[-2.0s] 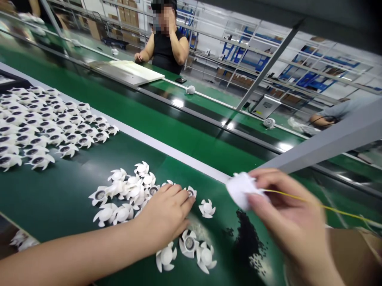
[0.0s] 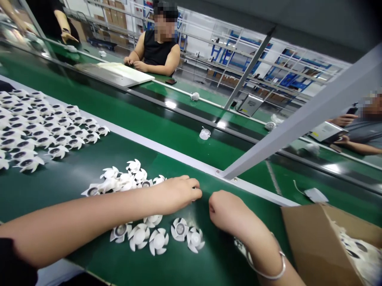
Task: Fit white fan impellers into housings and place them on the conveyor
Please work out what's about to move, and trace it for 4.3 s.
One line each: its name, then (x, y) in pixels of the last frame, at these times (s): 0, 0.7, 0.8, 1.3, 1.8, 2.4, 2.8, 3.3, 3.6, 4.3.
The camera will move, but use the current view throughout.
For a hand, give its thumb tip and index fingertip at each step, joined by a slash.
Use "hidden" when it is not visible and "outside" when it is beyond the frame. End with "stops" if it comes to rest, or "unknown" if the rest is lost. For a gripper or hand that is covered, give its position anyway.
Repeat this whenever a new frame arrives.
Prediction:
white round housing with wire: (315, 195) (315, 195) (315, 195) (315, 195) (315, 195) (255, 175) (267, 172) (198, 176) (171, 181) (176, 183)
white fan impeller: (193, 202) (193, 202) (187, 211) (187, 209) (188, 203) (187, 209) (189, 203) (182, 187) (182, 187) hidden
left hand: (191, 200)/(196, 200) (193, 189)/(194, 187) (191, 203)/(194, 197) (184, 221)/(185, 206) (182, 219)/(189, 208) (185, 220)/(193, 204) (189, 213)/(192, 200) (180, 173)/(181, 162) (177, 169)/(184, 166) (183, 179)/(189, 179)
right hand: (219, 212)/(215, 219) (202, 203)/(203, 206) (200, 207)/(200, 211) (191, 210)/(192, 213) (194, 210)/(192, 215) (248, 178)/(258, 177) (257, 167)/(270, 170) (210, 189)/(212, 182) (192, 191)/(190, 189) (191, 191)/(189, 192)

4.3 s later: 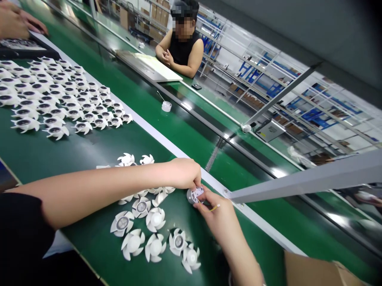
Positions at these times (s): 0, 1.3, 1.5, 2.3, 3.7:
white round housing with wire: (196, 195) (211, 146) stops
white fan impeller: (178, 241) (189, 230) (198, 215) (195, 214) (199, 212)
left hand: (194, 188)/(199, 189) (189, 234)/(189, 220) (199, 229)/(202, 206) (192, 221)/(192, 211) (191, 216)/(196, 214)

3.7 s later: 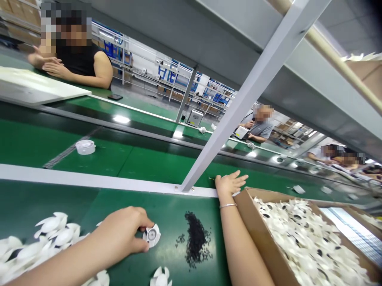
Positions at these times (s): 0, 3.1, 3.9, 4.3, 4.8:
white fan impeller: (161, 278) (161, 278) (158, 248) (149, 242) (146, 244)
left hand: (143, 247)/(150, 238) outside/(162, 271) (157, 250)/(149, 251) (153, 242)/(143, 232) (145, 263)/(141, 243)
right hand: (221, 176)/(239, 172) (171, 191)/(170, 171) (183, 233)/(180, 244) (180, 232)/(176, 237) (154, 242)/(157, 245)

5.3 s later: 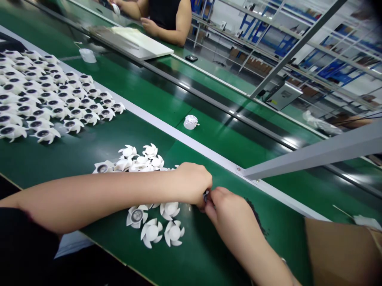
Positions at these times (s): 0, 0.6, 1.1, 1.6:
left hand: (203, 208)/(201, 196) (202, 209)/(201, 196) (202, 203)/(204, 197) (206, 214)/(209, 190)
right hand: (211, 202)/(211, 207) (211, 201)/(211, 206) (218, 211)/(209, 211) (235, 195)/(232, 201)

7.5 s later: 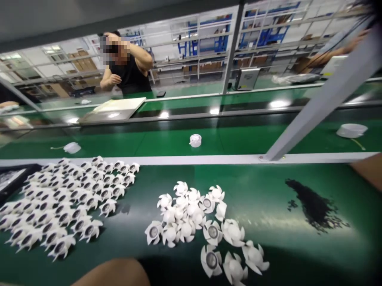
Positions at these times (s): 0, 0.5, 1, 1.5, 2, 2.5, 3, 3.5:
white fan impeller: (255, 257) (255, 257) (255, 257) (255, 257) (280, 252) (274, 215) (275, 223) (278, 224)

